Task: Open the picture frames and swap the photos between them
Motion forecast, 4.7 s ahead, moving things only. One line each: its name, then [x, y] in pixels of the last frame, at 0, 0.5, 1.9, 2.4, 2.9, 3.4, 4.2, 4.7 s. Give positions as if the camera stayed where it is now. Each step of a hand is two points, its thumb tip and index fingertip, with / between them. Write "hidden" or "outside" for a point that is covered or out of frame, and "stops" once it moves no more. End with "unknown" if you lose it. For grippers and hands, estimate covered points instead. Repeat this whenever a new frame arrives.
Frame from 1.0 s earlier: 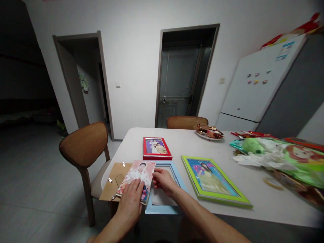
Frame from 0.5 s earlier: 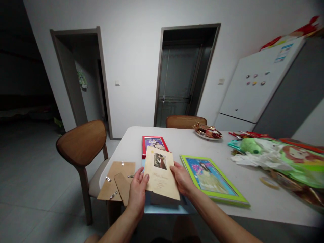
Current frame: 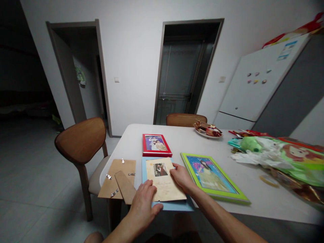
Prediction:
light blue picture frame: [165, 185] [165, 185] [165, 185] [163, 180] [161, 180] [158, 180] stops
brown backing board with stand: [119, 179] [119, 179] [161, 177] [163, 179] [161, 179] [157, 178] stops
left hand: [159, 207]/[158, 191] [139, 205]/[141, 184] [160, 196]/[163, 190] [160, 211]/[159, 199] [158, 210]/[157, 201] [153, 210]/[155, 192] [154, 211]/[154, 198] [152, 211]/[152, 198]
right hand: [171, 170]/[167, 164] [171, 173]/[172, 164] [176, 193]/[171, 184] [175, 175]/[171, 174] [174, 176]/[172, 177] [147, 177]/[146, 180] [146, 179]/[143, 181] [166, 200]/[155, 202]

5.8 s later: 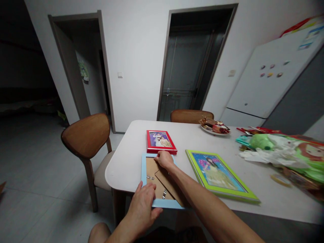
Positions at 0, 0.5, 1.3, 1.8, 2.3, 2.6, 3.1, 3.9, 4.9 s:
light blue picture frame: [163, 180] [165, 175] [214, 160] [215, 170] [219, 172] stops
pink portrait photo: hidden hidden [215, 159] [215, 169] [218, 171] stops
red picture frame: [160, 141] [160, 141] [160, 141] [160, 141] [161, 140] [161, 152] [167, 147] [160, 176] [158, 176]
purple wedding photo: [160, 140] [160, 140] [160, 140] [160, 140] [161, 139] [161, 150] hidden hidden hidden
left hand: [159, 211]/[158, 189] [151, 204]/[158, 191] [200, 177]/[194, 161] [187, 181]/[185, 169] [154, 163]/[152, 161] [150, 160]/[151, 161] [162, 163]/[161, 153] [162, 204]/[163, 189] [152, 206]/[152, 196]
right hand: [155, 158]/[158, 158] [176, 153]/[173, 153] [224, 159]/[219, 153] [218, 160]/[215, 154] [161, 151]/[158, 149] [159, 166]/[158, 164] [174, 156]/[172, 145] [176, 179]/[173, 168] [160, 191]/[154, 192]

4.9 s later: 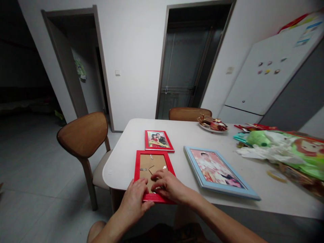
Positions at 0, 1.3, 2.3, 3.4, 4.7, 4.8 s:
red picture frame: [156, 175] [157, 176] [164, 175] [168, 171] [166, 177] [166, 177]
purple wedding photo: hidden hidden [162, 172] [158, 158] [138, 163] [144, 155]
brown backing board with stand: [153, 170] [155, 174] [130, 166] [120, 171] stops
left hand: [150, 205]/[150, 195] [151, 204]/[151, 193] [122, 168]/[120, 162] [158, 175]/[160, 158] [139, 182]/[145, 165] [139, 173]/[143, 159]
right hand: [158, 189]/[152, 191] [156, 165]/[155, 159] [162, 167]/[160, 160] [175, 163]/[177, 151] [148, 161]/[154, 145] [151, 156]/[155, 144]

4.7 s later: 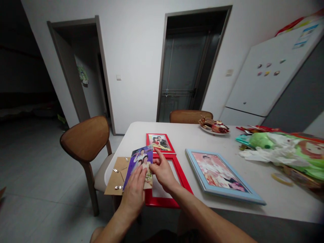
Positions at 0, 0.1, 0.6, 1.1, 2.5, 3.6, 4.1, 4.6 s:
purple wedding photo: [140, 167] [145, 159] [169, 175] [168, 177] [167, 166] hidden hidden hidden
brown backing board with stand: [118, 176] [118, 176] [118, 176] [118, 176] [143, 173] [164, 177] stops
left hand: [141, 187]/[147, 169] [141, 178]/[145, 163] [152, 182]/[148, 168] [158, 198]/[159, 184] [136, 191]/[139, 177] [163, 206]/[159, 195] [162, 206]/[158, 195] [161, 208]/[159, 198]
right hand: [150, 165]/[155, 149] [152, 160]/[157, 148] [177, 169]/[171, 159] [175, 168]/[168, 161] [157, 188]/[151, 174] [174, 173]/[172, 176] [166, 197]/[161, 198] [154, 175]/[151, 175]

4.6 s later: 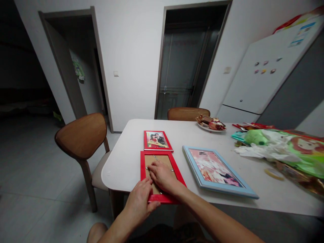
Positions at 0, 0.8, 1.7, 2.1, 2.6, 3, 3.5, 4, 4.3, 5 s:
red picture frame: [162, 176] [161, 180] [181, 159] [215, 163] [215, 166] [218, 168] stops
purple wedding photo: hidden hidden hidden [215, 161] [212, 164] [218, 167] stops
red picture frame: [157, 140] [157, 140] [157, 140] [157, 140] [157, 140] [158, 140] [154, 168] [153, 161] [148, 169] [154, 172]
photo of couple in red dress and dark suit: [157, 140] [157, 140] [157, 140] [157, 140] [157, 140] [157, 139] [154, 165] [153, 158] hidden hidden
left hand: [157, 204]/[156, 194] [155, 211]/[153, 197] [183, 183]/[178, 170] [206, 180]/[199, 163] [181, 178]/[179, 164] [156, 173]/[155, 164] [162, 196]/[163, 176] [155, 179]/[157, 167] [141, 176]/[133, 166] [140, 194]/[136, 178]
right hand: [151, 171]/[149, 172] [154, 157]/[157, 158] [175, 167]/[170, 165] [226, 161]/[224, 153] [214, 157]/[210, 150] [160, 154]/[156, 145] [168, 188]/[158, 184] [171, 166]/[168, 161] [154, 173]/[153, 164] [157, 187]/[151, 182]

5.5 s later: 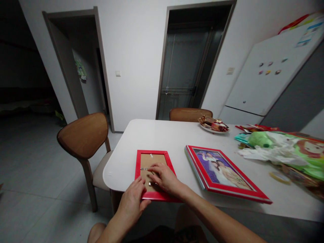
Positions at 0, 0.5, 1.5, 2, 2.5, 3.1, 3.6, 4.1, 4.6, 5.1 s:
red picture frame: [156, 174] [156, 175] [157, 173] [158, 174] [160, 177] [159, 171] [162, 169] [161, 173] [164, 176] [165, 174]
photo of couple in red dress and dark suit: hidden hidden hidden hidden hidden [158, 170] [160, 166] [134, 167] [142, 172] [138, 164]
brown backing board with stand: [154, 171] [153, 173] [156, 172] [157, 173] [157, 165] [120, 168] [114, 169] stops
left hand: [147, 200]/[148, 189] [146, 200]/[148, 188] [146, 199]/[149, 185] [148, 198]/[149, 189] [150, 182]/[146, 167] [109, 171]/[107, 165] [162, 183]/[159, 164] [126, 171]/[119, 158] [126, 183]/[128, 172] [135, 187]/[143, 168]
right hand: [149, 175]/[146, 171] [150, 158]/[150, 159] [167, 164]/[164, 166] [167, 166]/[164, 163] [164, 171]/[161, 162] [174, 170]/[173, 161] [173, 165]/[175, 150] [175, 168]/[175, 156] [176, 170]/[174, 161] [145, 164]/[151, 149]

